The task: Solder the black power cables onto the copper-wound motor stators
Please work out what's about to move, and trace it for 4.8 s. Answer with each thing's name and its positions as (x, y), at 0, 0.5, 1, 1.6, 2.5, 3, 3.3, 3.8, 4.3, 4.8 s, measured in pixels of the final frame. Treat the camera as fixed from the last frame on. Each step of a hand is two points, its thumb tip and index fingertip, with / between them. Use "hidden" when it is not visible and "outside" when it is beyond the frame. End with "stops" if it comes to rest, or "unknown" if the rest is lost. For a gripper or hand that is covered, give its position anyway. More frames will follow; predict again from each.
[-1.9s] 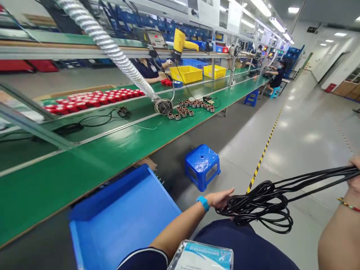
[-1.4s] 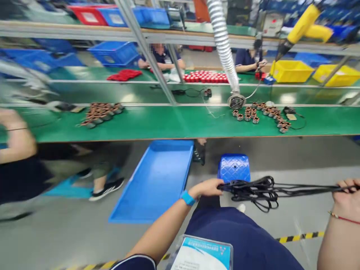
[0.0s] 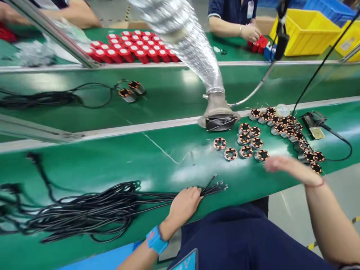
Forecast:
bundle of black power cables: (93, 211) (104, 211) stops
soldering iron: (318, 121) hidden hidden (243, 157) (239, 163) (240, 161) (247, 158) (249, 163) stops
copper-wound motor stator: (231, 154) (231, 154) (231, 154) (226, 169) (227, 172) (228, 170) (230, 166) stops
black power cable: hidden hidden hidden hidden hidden hidden (175, 195) (172, 193) (171, 197) (168, 196)
solder wire: (157, 146) (145, 139) (168, 152) (172, 160) stops
left hand: (199, 196)/(199, 195) (190, 162)/(188, 156) (207, 162)/(207, 164) (218, 165)/(219, 168) (220, 170)/(220, 175) (220, 171)/(221, 175) (215, 197)/(214, 196) (214, 184)/(212, 186) (215, 175)/(219, 181) (224, 180)/(222, 189)

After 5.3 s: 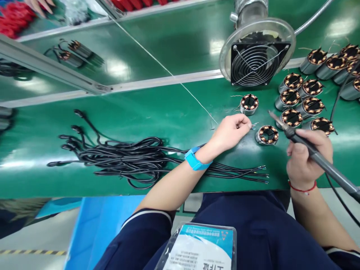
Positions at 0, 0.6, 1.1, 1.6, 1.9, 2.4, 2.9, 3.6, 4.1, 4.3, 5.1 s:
soldering iron: (304, 144) (291, 151) (289, 150) (291, 147) (288, 147) (289, 150) (283, 131) (271, 127) (277, 128) (279, 133) (290, 168)
black power cable: (180, 150) (180, 149) (181, 149) (182, 149) (181, 149) (181, 149) (182, 149) (181, 149) (180, 150) (182, 150) (191, 150)
solder wire: (188, 92) (191, 95) (191, 96) (191, 97) (191, 96) (190, 95) (191, 95) (197, 97) stops
left hand: (249, 126)/(248, 130) (249, 125)/(248, 129) (250, 124)/(249, 129) (249, 124)/(249, 128) (250, 124)/(250, 128) (250, 123)/(250, 128) (251, 123)/(250, 128) (248, 125)/(247, 127) (251, 131)/(253, 134) (249, 131)/(251, 135) (248, 133)/(251, 138)
right hand: (290, 147)/(293, 135) (281, 149)/(283, 142) (281, 150)/(281, 142) (281, 149)/(287, 137) (276, 149)/(284, 132) (279, 152)/(284, 137) (265, 130)/(269, 109) (256, 131)/(259, 112) (259, 131)/(267, 110) (265, 134)/(271, 113) (275, 165)/(280, 166)

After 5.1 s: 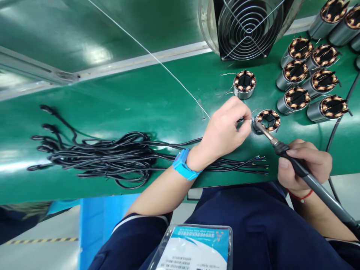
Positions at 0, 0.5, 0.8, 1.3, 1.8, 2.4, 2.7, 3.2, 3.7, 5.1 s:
soldering iron: (295, 161) (297, 159) (296, 162) (298, 161) (298, 144) (283, 127) (280, 128) (285, 135) (292, 126) (297, 164)
black power cable: (174, 146) (175, 146) (174, 146) (174, 146) (174, 146) (171, 146) (169, 147) (168, 148) (173, 149) (177, 149)
left hand: (244, 120)/(247, 127) (244, 119)/(247, 126) (244, 120)/(248, 126) (244, 119)/(248, 125) (244, 118)/(249, 124) (245, 121)/(248, 126) (252, 123)/(254, 127) (245, 125)/(250, 131) stops
right hand: (277, 158)/(283, 159) (277, 158)/(286, 155) (278, 159)/(285, 159) (277, 158)/(287, 155) (275, 147)/(297, 119) (262, 128)/(271, 102) (258, 129)/(270, 103) (263, 136)/(269, 109) (269, 132)/(279, 106) (279, 165)/(281, 158)

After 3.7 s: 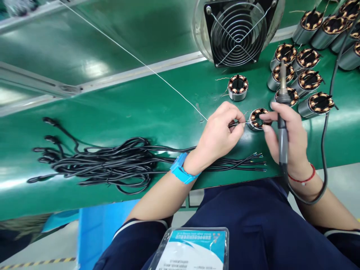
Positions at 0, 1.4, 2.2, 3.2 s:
soldering iron: (282, 120) (289, 155) (280, 135) (267, 127)
copper-wound motor stator: (259, 120) (260, 120) (259, 120) (252, 127)
black power cable: (173, 149) (174, 150) (173, 150) (162, 148)
right hand: (262, 129)/(269, 103) (274, 158)/(275, 151) (263, 132)/(260, 113) (251, 125)/(249, 110)

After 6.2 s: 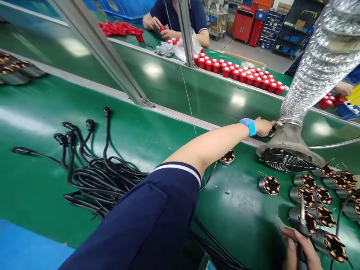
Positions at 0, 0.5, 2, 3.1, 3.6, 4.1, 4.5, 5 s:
soldering iron: (303, 240) (315, 263) (288, 233) (281, 239) (287, 247) (302, 248) outside outside
copper-wound motor stator: (273, 129) (265, 129) (277, 228) (270, 237) (275, 237) (280, 237) stops
black power cable: hidden hidden hidden hidden hidden hidden (195, 217) (207, 232)
solder wire: (190, 105) (190, 105) (190, 105) (190, 105) (190, 105) (198, 134) (200, 170) (206, 169)
left hand: (263, 132)/(272, 125) (266, 131)/(260, 127) (256, 204)/(253, 199) (261, 231)/(258, 239) (268, 247)/(267, 260) (227, 187)/(225, 190) (237, 262)/(237, 261) (247, 252)/(251, 248)
right hand: (286, 240)/(288, 234) (302, 245)/(307, 238) (272, 233)/(278, 220) (260, 243)/(266, 225) (265, 241)/(269, 218) (272, 248)/(290, 224) (297, 253)/(315, 245) (297, 267)/(315, 256)

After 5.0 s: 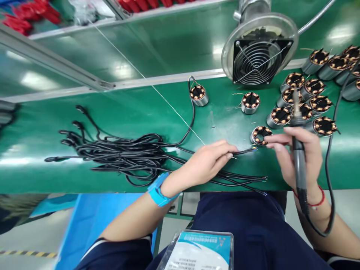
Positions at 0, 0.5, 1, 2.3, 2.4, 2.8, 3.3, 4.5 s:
soldering iron: (298, 146) (278, 137) (273, 135) (285, 154) (285, 155) stops
black power cable: (188, 151) (181, 148) (180, 150) (192, 145) stops
solder wire: (174, 111) (168, 100) (164, 99) (192, 91) (193, 90) (194, 93) (196, 96) (197, 96)
left hand: (231, 154)/(238, 153) (235, 139)/(238, 144) (242, 131)/(239, 129) (243, 125)/(244, 129) stops
right hand: (273, 147)/(283, 127) (251, 142)/(263, 120) (246, 143)/(262, 118) (273, 159)/(270, 148) stops

